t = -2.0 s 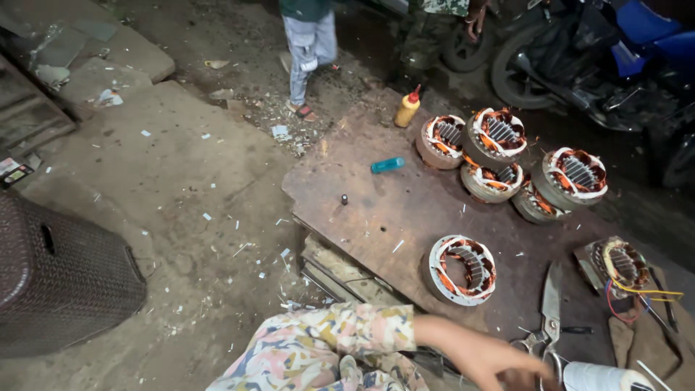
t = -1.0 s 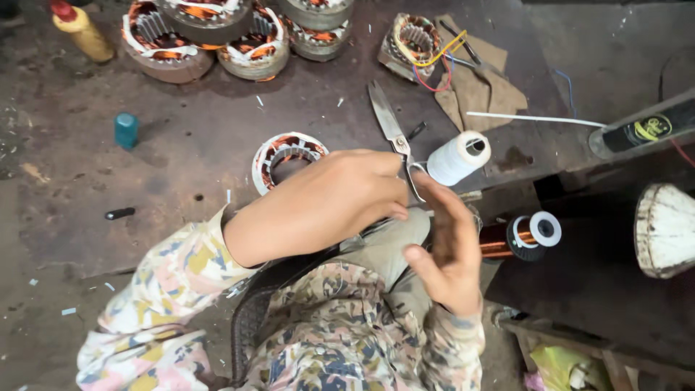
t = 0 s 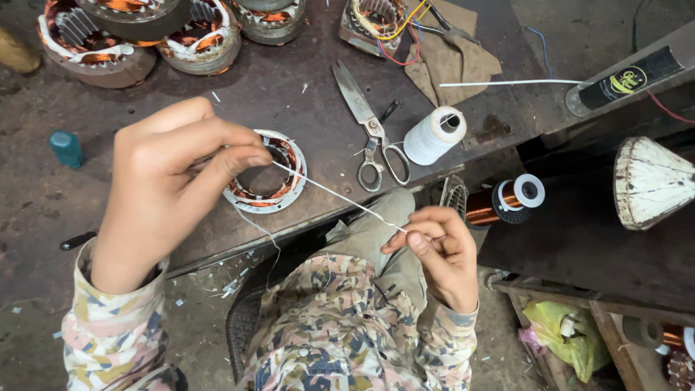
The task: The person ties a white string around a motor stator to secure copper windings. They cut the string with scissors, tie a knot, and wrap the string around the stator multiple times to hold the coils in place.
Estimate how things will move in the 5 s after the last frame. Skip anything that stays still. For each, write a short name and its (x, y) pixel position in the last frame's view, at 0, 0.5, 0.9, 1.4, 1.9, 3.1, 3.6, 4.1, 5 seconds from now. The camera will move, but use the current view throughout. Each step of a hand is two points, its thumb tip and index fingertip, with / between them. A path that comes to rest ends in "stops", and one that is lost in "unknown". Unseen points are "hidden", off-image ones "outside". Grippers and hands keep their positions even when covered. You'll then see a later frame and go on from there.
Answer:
length of white string: (337, 195) (346, 218) (416, 241) (427, 226) (445, 241) (455, 281) (464, 259) (476, 267) (485, 284)
left hand: (253, 150)/(255, 144) (285, 201)/(284, 175) (396, 241)/(397, 233) (407, 236)/(409, 240) (413, 247)/(408, 250) (454, 289)/(450, 280) (471, 277)/(477, 266) (488, 261)/(500, 236) (484, 286)/(494, 270)
right hand: (414, 238)/(416, 222) (435, 248)/(456, 235) (455, 254)/(477, 244) (452, 240)/(464, 215) (478, 247)/(489, 229) (481, 289)/(497, 277) (479, 283)/(486, 277) (491, 284)/(490, 278) (483, 296)/(483, 291)

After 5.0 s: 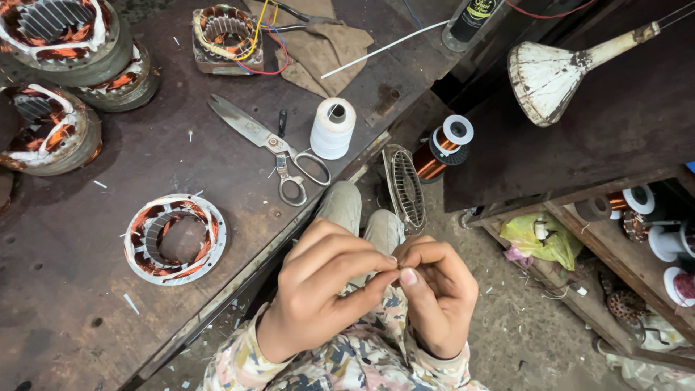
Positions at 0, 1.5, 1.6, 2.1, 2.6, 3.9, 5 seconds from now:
length of white string: (396, 264) (421, 291) (422, 290) (428, 295) (427, 303) (422, 296) hidden
left hand: (388, 271)/(385, 257) (411, 286)/(413, 271) (413, 287)/(412, 272) (422, 299)/(419, 283) (421, 305)/(418, 288) (416, 301)/(414, 284) (416, 306)/(416, 289)
right hand: (407, 271)/(406, 266) (433, 300)/(425, 294) (435, 301)/(427, 295) (436, 305)/(430, 296) (434, 311)/(430, 301) (429, 308)/(427, 297) (421, 308)/(436, 294)

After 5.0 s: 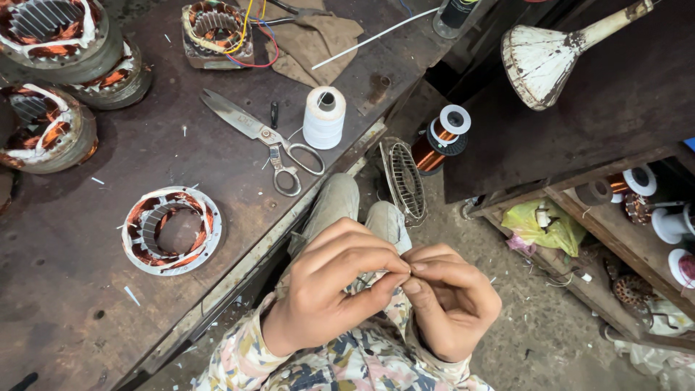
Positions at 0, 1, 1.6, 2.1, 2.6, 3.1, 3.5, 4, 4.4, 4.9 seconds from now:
length of white string: hidden (419, 272) (419, 272) (424, 271) (424, 266) (424, 260) (419, 258) (405, 247) (423, 257) (429, 254)
left hand: (401, 278)/(398, 260) (408, 274)/(409, 257) (411, 275)/(410, 259) (412, 274)/(410, 260) (415, 270)/(411, 253) (416, 262)/(411, 245) (422, 269)/(410, 245) (402, 253)/(393, 237) (392, 249)/(387, 231) (416, 259)/(420, 243)
right hand: (409, 284)/(423, 269) (421, 283)/(430, 262) (426, 283)/(433, 266) (432, 282)/(436, 264) (433, 278)/(440, 260) (437, 270)/(437, 262) (436, 267)/(441, 252) (430, 264)/(444, 254) (452, 265)/(464, 256) (452, 266)/(463, 257)

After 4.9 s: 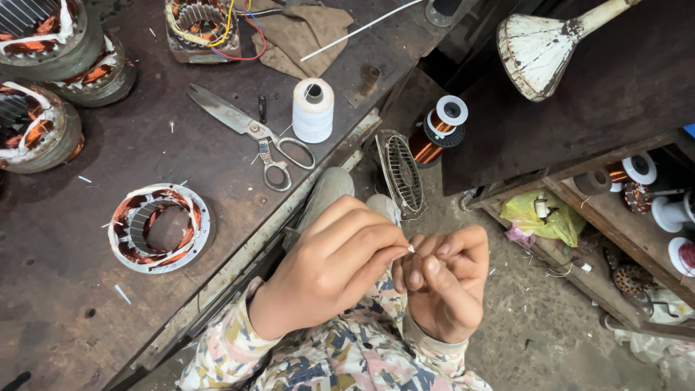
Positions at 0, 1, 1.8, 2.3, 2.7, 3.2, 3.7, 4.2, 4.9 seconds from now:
length of white string: (410, 249) (409, 264) (397, 261) (395, 278) (408, 244) (335, 224) (312, 223) (287, 227) (296, 204)
left hand: (396, 254)/(399, 238) (405, 267)/(403, 253) (390, 265)/(383, 253) (367, 240)/(360, 232) (388, 277)/(392, 243) (266, 220)/(273, 228) (258, 214)/(271, 211) (208, 238)/(197, 217) (265, 202)/(270, 199)
right hand: (436, 260)/(447, 251) (426, 268)/(442, 259) (405, 268)/(405, 262) (422, 292)/(415, 286) (454, 250)/(446, 251) (418, 230)/(422, 231) (347, 241)/(340, 256) (348, 228)/(343, 240) (323, 199)/(320, 207)

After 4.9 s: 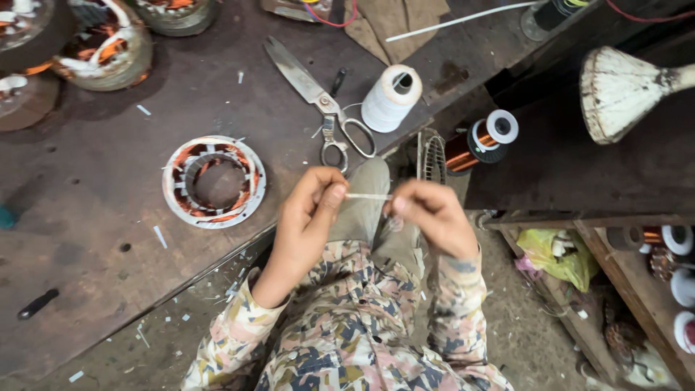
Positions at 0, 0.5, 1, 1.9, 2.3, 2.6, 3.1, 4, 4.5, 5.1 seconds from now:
length of white string: (367, 197) (293, 189) (280, 195) (290, 190) (296, 191) (292, 186) (295, 194) (301, 210) (297, 215) (290, 221)
large metal scissors: (327, 105) (331, 116) (358, 223) (360, 259) (365, 264) (373, 271) (368, 265) (372, 271) (370, 269) (364, 267)
left hand: (340, 188)/(344, 186) (280, 175)/(289, 172) (266, 164)/(274, 160) (277, 169)/(285, 159) (282, 175)/(285, 161) (279, 176)/(282, 164) (297, 195)/(298, 180) (288, 192)/(293, 176) (294, 197)/(296, 182) (280, 197)/(289, 184)
right hand: (394, 199)/(387, 205) (341, 168)/(346, 141) (356, 254)/(353, 246) (381, 304)/(369, 288) (391, 311)/(370, 289) (389, 315)/(377, 301) (389, 313)/(378, 297) (396, 318)/(384, 302) (394, 318)/(381, 302) (385, 319)/(370, 294)

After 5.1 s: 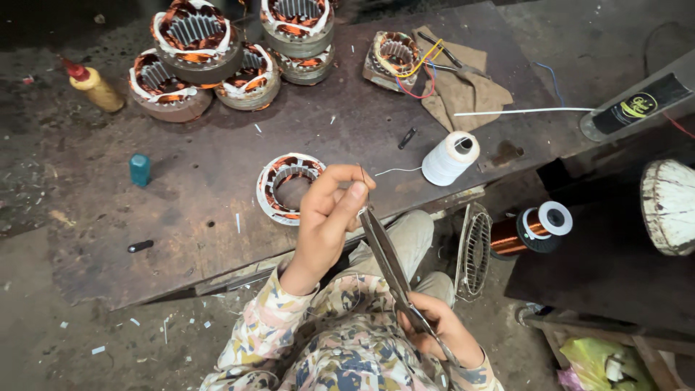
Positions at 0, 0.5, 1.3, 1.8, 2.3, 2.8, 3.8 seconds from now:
length of white string: (362, 212) (364, 203) (357, 188) (370, 202) (387, 212) (395, 215) (420, 232)
large metal scissors: (400, 293) (400, 288) (390, 263) (388, 273) (394, 279) (392, 281) (409, 283)
left hand: (360, 190)/(368, 184) (350, 191)/(358, 184) (350, 202)/(352, 194) (362, 205)/(363, 200) (374, 210)/(376, 210) (381, 211)/(383, 209) (398, 226)/(406, 224)
right hand: (412, 341)/(400, 319) (401, 326)/(403, 315) (401, 302)/(396, 302) (417, 317)/(386, 310) (386, 330)/(398, 319) (379, 333)/(390, 323) (391, 335)/(399, 318)

